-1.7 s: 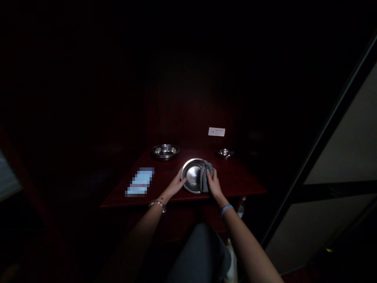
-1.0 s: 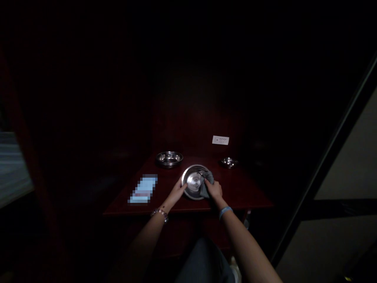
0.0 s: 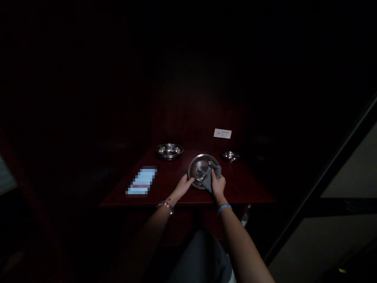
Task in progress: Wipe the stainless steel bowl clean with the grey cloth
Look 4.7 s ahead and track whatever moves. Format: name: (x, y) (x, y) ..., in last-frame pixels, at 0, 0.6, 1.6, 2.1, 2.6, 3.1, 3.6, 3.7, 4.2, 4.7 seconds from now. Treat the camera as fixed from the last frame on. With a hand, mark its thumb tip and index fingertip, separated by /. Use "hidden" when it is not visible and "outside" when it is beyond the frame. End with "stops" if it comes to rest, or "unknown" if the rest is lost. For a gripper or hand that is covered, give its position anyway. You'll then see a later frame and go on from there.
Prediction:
left hand: (194, 177)/(196, 172) (204, 187)/(203, 177) (202, 182)/(193, 165) unknown

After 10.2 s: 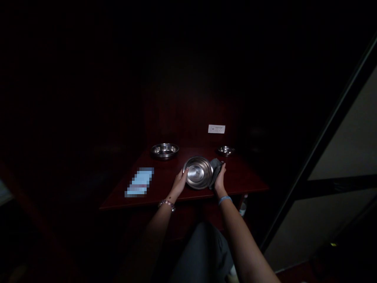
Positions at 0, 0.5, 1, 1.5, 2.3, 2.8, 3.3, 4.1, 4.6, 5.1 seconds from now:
stainless steel bowl: (198, 173) (195, 168) (194, 168) (197, 171) (196, 172) (196, 172) (192, 169) (197, 169) (201, 164) (199, 165)
grey cloth: hidden hidden hidden (203, 167) (204, 168) (208, 167) (203, 169) (209, 168) stops
left hand: (188, 169)/(190, 166) (186, 167)/(187, 165) (187, 168)/(187, 165) (188, 168)/(189, 164) (185, 167)/(188, 165) (187, 166)/(189, 165) (180, 165)/(182, 166) (195, 174)/(194, 169) (197, 172)/(186, 162) (195, 172)/(192, 165)

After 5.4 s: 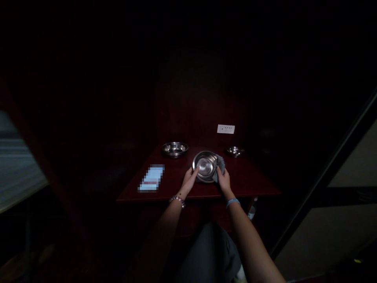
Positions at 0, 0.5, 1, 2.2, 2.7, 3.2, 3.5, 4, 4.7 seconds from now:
left hand: (200, 167)/(202, 165) (204, 170)/(201, 163) (205, 174)/(200, 162) (205, 176)/(203, 166) (202, 170)/(198, 160) (207, 176)/(200, 164) (203, 174)/(202, 164) (206, 172)/(198, 160) (201, 173)/(199, 162)

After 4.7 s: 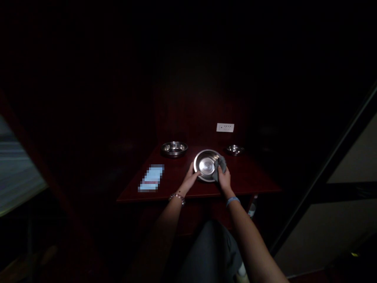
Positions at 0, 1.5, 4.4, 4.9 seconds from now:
left hand: (200, 172)/(199, 161) (200, 170)/(199, 163) (191, 163)/(193, 164) (190, 163)/(194, 164)
right hand: (219, 166)/(219, 164) (218, 166)/(217, 164) (232, 164)/(224, 168) (234, 165)/(223, 162)

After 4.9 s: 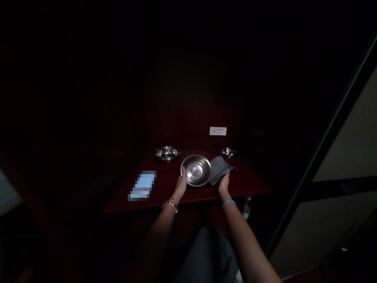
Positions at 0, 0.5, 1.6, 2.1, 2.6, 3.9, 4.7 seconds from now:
grey cloth: (220, 169) (199, 171) (197, 177) (208, 170) (206, 170) (211, 174) (207, 175)
right hand: (228, 168)/(216, 166) (211, 167)/(203, 166) (195, 181)/(192, 178) (200, 175)/(200, 178) (210, 171)/(210, 164) (216, 168)/(216, 172) (213, 169)/(210, 171)

